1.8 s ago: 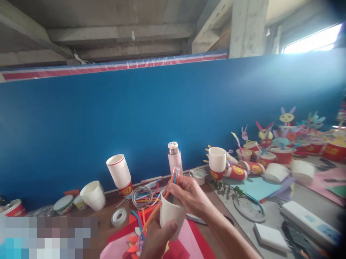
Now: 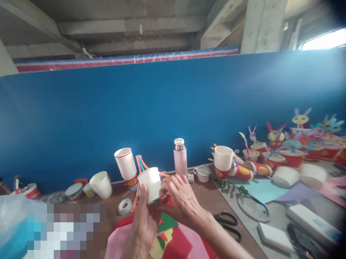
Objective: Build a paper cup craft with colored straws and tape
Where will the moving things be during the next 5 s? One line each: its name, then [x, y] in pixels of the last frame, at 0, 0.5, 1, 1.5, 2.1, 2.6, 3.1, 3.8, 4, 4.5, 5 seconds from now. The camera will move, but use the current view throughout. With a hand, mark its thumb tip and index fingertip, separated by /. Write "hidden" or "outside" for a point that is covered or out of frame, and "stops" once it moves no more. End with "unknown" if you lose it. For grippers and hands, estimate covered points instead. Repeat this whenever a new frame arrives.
white paper cup with orange and blue straws: [150, 184] [152, 185] [172, 199] [181, 213] [184, 213] [185, 214] [184, 212] [182, 209] [178, 206] [166, 197] [171, 194]
left hand: [149, 185]/[156, 177] [149, 184]/[158, 176] [169, 194]/[174, 190] [187, 211]/[185, 204] [186, 212]/[187, 204] [184, 214]/[187, 201] [180, 204]/[182, 196] [180, 205]/[179, 192] [176, 202]/[173, 187] [163, 195]/[160, 181] unknown
right hand: [160, 202]/[164, 195] [160, 197]/[165, 195] [185, 170]/[182, 174] [174, 181]/[174, 191] [177, 177]/[178, 189] [178, 177]/[179, 188] [179, 176]/[176, 182] [180, 175]/[179, 179] [182, 173]/[177, 175] [180, 182]/[174, 172] [174, 197]/[173, 163]

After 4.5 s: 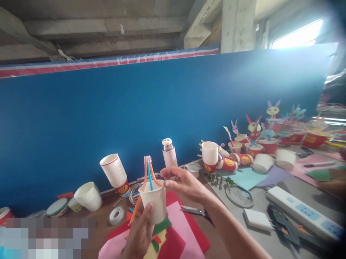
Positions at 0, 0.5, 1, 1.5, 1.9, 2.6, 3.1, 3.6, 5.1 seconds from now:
white paper cup with orange and blue straws: [154, 201] [158, 197] [158, 196] [153, 208] [158, 221] [158, 224] stops
right hand: [165, 184]/[160, 175] [160, 200]/[159, 165] [165, 204]/[157, 167] [159, 219]/[148, 183] [167, 232]/[152, 196] [175, 224]/[162, 200] [173, 218]/[169, 220] [170, 214]/[170, 219] [168, 211]/[171, 216]

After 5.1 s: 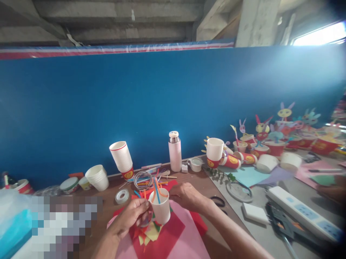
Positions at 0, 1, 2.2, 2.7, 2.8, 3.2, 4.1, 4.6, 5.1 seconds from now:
white paper cup with orange and blue straws: [161, 206] [158, 207] [157, 212] [148, 200] [147, 196] [138, 187] [142, 184] [153, 191] [157, 193]
black-handled scissors: [213, 202] [213, 202] [213, 202] [213, 202] [207, 207] [208, 208] [213, 210] [180, 204] [184, 202]
left hand: [152, 200]/[153, 213] [150, 204]/[148, 214] [156, 213]/[156, 197] [143, 193]/[146, 184] [139, 190]/[143, 183] [129, 185]/[130, 175] [131, 187]/[134, 177] [145, 190]/[147, 181] [149, 192]/[151, 183]
right hand: [171, 196]/[173, 200] [172, 199]/[174, 203] [172, 202]/[166, 201] [212, 200]/[206, 194] [219, 212]/[211, 203] [215, 210]/[206, 202] [207, 210]/[192, 193] [176, 214]/[172, 187] [178, 215]/[178, 200]

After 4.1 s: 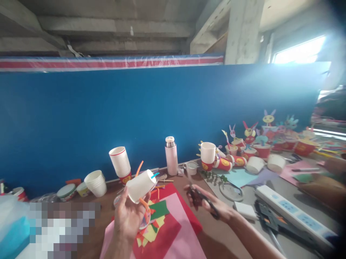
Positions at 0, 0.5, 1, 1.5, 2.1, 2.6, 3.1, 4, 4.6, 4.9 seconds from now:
white paper cup with orange and blue straws: [141, 186] [152, 192] [155, 193] [154, 194] [146, 191] [158, 202] [170, 191] [170, 188] stops
black-handled scissors: [198, 194] [174, 194] [178, 194] [175, 198] [188, 189] [198, 192] [198, 192] [200, 192] [202, 191] [203, 190]
left hand: [131, 188]/[134, 179] [144, 191]/[146, 183] [147, 192]/[149, 184] [148, 191]/[148, 183] [137, 189]/[140, 181] [161, 206]/[153, 181] [170, 192]/[166, 172] [169, 190]/[166, 171] [163, 190]/[164, 191] [165, 188]/[166, 189]
right hand: [199, 205]/[187, 192] [173, 211]/[169, 188] [174, 213]/[174, 199] [172, 213]/[172, 203] [192, 198]/[189, 190] [205, 197]/[201, 194] [203, 194]/[203, 192] [205, 192]/[204, 190] [180, 193]/[178, 175] [171, 194]/[170, 173]

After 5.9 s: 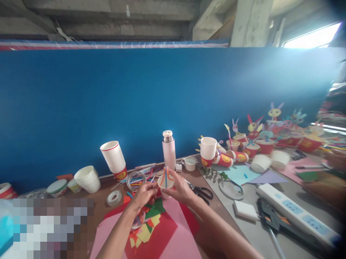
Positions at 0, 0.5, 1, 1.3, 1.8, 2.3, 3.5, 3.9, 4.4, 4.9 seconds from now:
white paper cup with orange and blue straws: [166, 185] [165, 185] [165, 186] [166, 186] [166, 186] [167, 186] [168, 190] [167, 189] [166, 188] [152, 209]
left hand: [159, 189]/[159, 190] [160, 191]/[159, 193] [164, 192]/[160, 174] [172, 187]/[168, 174] [170, 187]/[167, 174] [172, 191]/[165, 171] [164, 192]/[167, 185] [156, 190]/[158, 185] [151, 193]/[153, 189] [134, 214]/[141, 204]
right hand: [166, 190]/[166, 170] [166, 191]/[165, 171] [177, 180]/[173, 180] [175, 184]/[174, 183] [176, 182]/[173, 185] [173, 177]/[169, 175] [168, 181]/[167, 183] [168, 185]/[168, 169] [165, 194]/[167, 169] [150, 211]/[150, 184]

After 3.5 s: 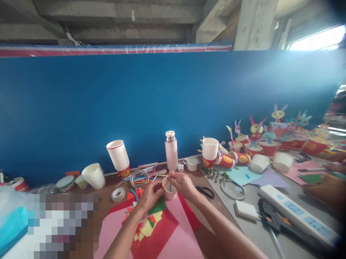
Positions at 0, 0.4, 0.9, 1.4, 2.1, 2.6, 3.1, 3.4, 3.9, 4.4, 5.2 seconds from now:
white paper cup with orange and blue straws: [170, 188] [169, 187] [168, 186] [154, 204] [150, 218] [151, 213] [147, 226] [150, 234] [156, 239] stops
left hand: [166, 190]/[169, 183] [158, 187]/[160, 182] [154, 190]/[156, 186] [138, 208]/[144, 199] [136, 223]/[141, 238] [134, 230]/[141, 212] [140, 228]/[144, 207] [142, 228]/[147, 208] [150, 237]/[152, 211] [151, 243]/[145, 207] [147, 234]/[142, 204]
right hand: [171, 179]/[169, 181] [170, 183]/[170, 167] [167, 191]/[169, 168] [153, 205]/[153, 180] [152, 221]/[148, 186] [152, 218]/[150, 190] [146, 240]/[146, 209] [147, 216]/[143, 207] [147, 226]/[140, 228] [147, 230]/[140, 232] [149, 224]/[146, 222]

